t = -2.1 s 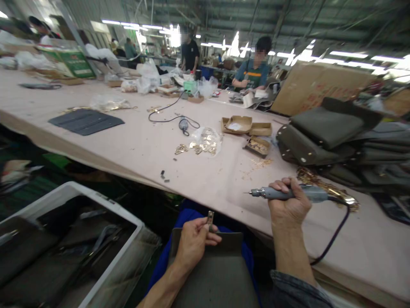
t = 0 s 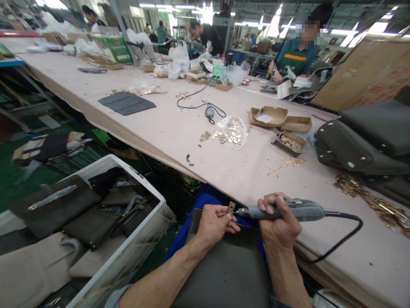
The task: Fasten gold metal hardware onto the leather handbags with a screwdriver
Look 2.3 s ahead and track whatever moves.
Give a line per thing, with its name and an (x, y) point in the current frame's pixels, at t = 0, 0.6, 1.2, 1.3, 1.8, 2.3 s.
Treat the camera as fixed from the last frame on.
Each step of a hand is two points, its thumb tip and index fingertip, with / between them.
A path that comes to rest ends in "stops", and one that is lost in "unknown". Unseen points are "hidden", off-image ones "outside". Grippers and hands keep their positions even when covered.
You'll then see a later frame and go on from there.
grey electric screwdriver: (283, 211) (283, 211) (277, 213) (276, 212) (274, 212) (265, 211)
right hand: (278, 199)/(279, 201) (271, 197)/(273, 198) (248, 201)/(255, 199) (246, 201)/(253, 198) (246, 199)/(253, 198) (237, 204)/(242, 202)

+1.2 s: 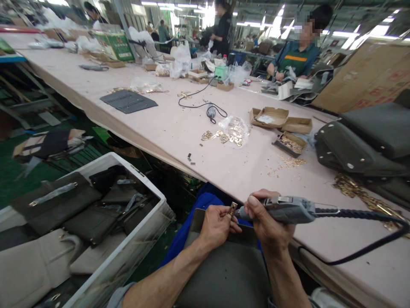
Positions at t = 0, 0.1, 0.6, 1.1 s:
grey electric screwdriver: (279, 210) (277, 210) (275, 209) (267, 209)
right hand: (250, 199)/(257, 197) (248, 199)/(255, 196) (248, 197)/(255, 196) (239, 201)/(244, 200)

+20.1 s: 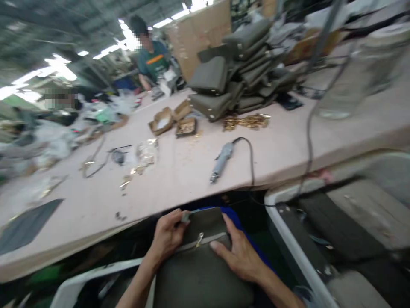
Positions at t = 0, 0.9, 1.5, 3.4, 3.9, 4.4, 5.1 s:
olive leather handbag: (200, 265) (172, 272) (171, 262) hidden hidden (169, 239) (153, 274)
gold metal clasp: hidden (171, 225) (167, 215) hidden hidden (168, 223) hidden
slim gold hardware piece: hidden hidden hidden hidden (245, 137) (198, 177) (148, 234)
left hand: (194, 216)/(194, 213) (158, 230)/(162, 224) (118, 230)/(122, 227) unknown
right hand: (211, 247)/(216, 214) (185, 238)/(193, 223) (184, 234)/(192, 220) (250, 134)/(250, 137) (246, 138)/(245, 139) (195, 173)/(198, 170) (147, 228)/(150, 227)

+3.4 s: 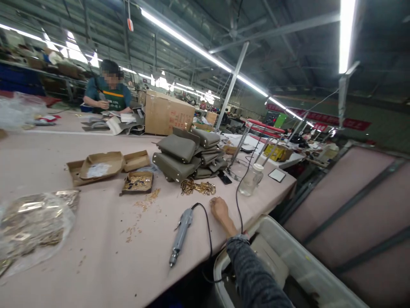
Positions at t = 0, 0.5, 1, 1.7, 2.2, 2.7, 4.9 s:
slim gold hardware piece: hidden (211, 206) (183, 258) outside outside outside hidden
right hand: (213, 203)/(212, 205) (212, 207)/(211, 207) (182, 254)/(179, 248) outside outside outside unknown

